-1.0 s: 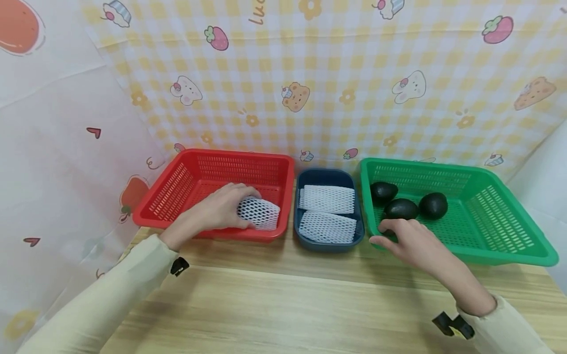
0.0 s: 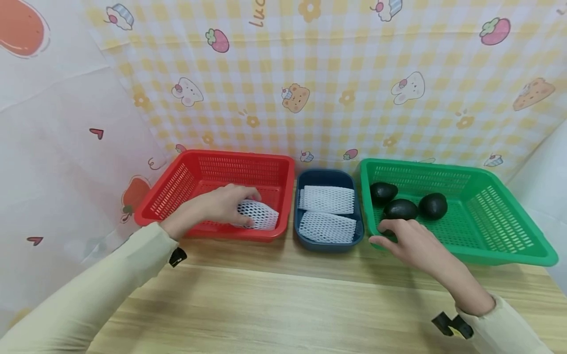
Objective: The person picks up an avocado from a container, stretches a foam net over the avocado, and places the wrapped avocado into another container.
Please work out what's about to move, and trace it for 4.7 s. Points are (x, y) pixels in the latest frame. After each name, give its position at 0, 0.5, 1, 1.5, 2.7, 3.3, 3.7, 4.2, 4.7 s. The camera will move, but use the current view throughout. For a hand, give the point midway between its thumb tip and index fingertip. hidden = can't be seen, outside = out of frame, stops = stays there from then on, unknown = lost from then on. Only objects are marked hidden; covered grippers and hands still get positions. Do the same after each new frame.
avocado wrapped in white foam net: (254, 213) (255, 199) (252, 189) stops
left hand: (252, 214) (263, 213) (302, 235) (316, 248) stops
right hand: (370, 241) (371, 242) (370, 241) (369, 240) (376, 242) (399, 227) (408, 220) (408, 213) (400, 211)

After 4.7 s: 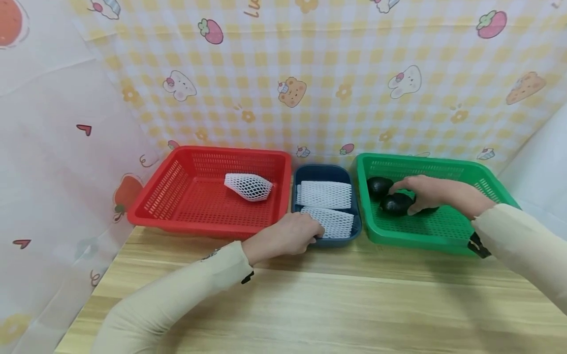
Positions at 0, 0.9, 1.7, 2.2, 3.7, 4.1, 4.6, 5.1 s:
dark avocado: (397, 204) (394, 205) (396, 203) (396, 198) (342, 266) (342, 274) stops
right hand: (397, 206) (391, 209) (393, 207) (390, 202) (339, 269) (339, 277) stops

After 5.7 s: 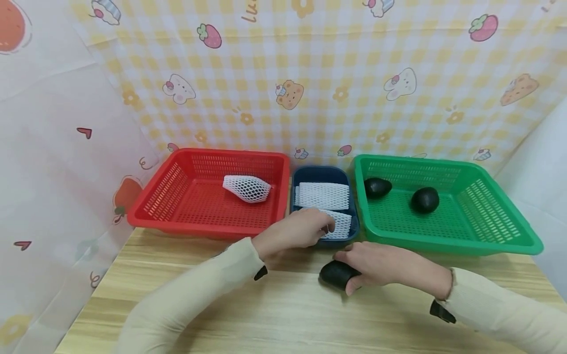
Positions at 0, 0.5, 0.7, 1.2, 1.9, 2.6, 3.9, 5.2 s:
white foam net sleeve: (336, 226) (336, 226) (336, 226) (327, 230) (328, 229) (334, 218) (299, 231) (307, 228)
left hand: (327, 236) (336, 228) (340, 223) (344, 218) (340, 222) (345, 200) (314, 210) (321, 208)
right hand: (339, 282) (339, 281) (339, 281) (338, 281) (338, 280) (338, 280) (337, 272) (323, 249)

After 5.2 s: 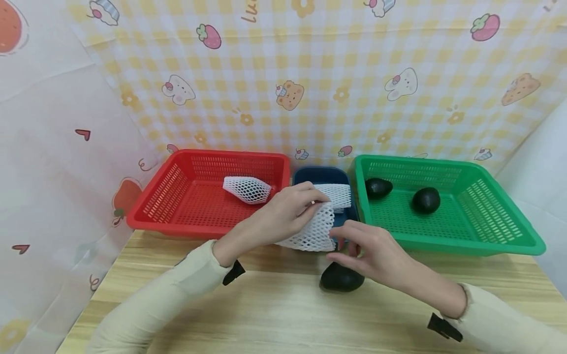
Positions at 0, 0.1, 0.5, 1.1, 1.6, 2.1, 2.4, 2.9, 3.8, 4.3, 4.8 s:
white foam net sleeve: (310, 231) (311, 231) (309, 233) (310, 244) (308, 235) (305, 230) (305, 232) (295, 232) (299, 233) (301, 235) (304, 236)
left hand: (323, 209) (324, 210) (326, 213) (298, 245) (290, 229) (274, 213) (269, 206) (274, 211) (278, 215) stops
right hand: (325, 251) (325, 251) (330, 247) (340, 236) (341, 237) (341, 251) (343, 264) (341, 253) (342, 280) stops

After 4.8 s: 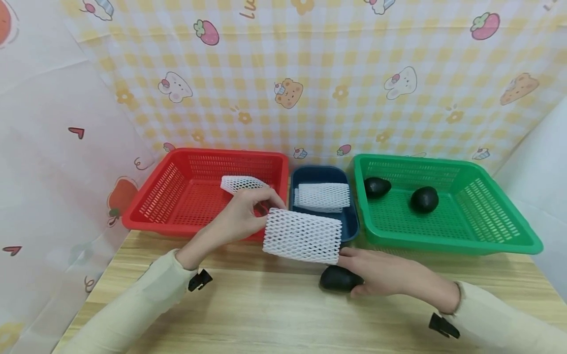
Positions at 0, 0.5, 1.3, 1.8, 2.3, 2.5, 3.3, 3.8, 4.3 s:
dark avocado: (341, 278) (341, 278) (356, 255) (358, 233) (353, 233) stops
white foam net sleeve: (303, 236) (301, 233) (298, 229) (298, 229) (300, 230) (302, 232) (308, 234) (312, 235) (316, 234)
left hand: (281, 218) (278, 217) (276, 213) (276, 214) (278, 215) (279, 217) (284, 221) (282, 217) (309, 228)
right hand: (337, 282) (336, 282) (350, 259) (351, 237) (344, 233) (342, 233) stops

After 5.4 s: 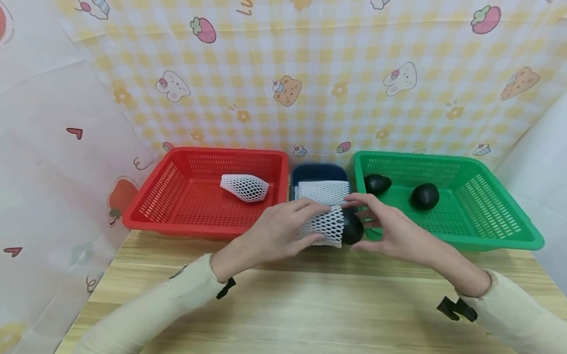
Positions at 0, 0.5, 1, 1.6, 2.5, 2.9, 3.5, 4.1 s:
dark avocado: (346, 227) (342, 224) (338, 222) (327, 219) (321, 219) (318, 218) (315, 218) (311, 222)
right hand: (346, 225) (349, 227) (350, 225) (344, 222) (339, 222) (335, 222) (330, 220) (334, 209)

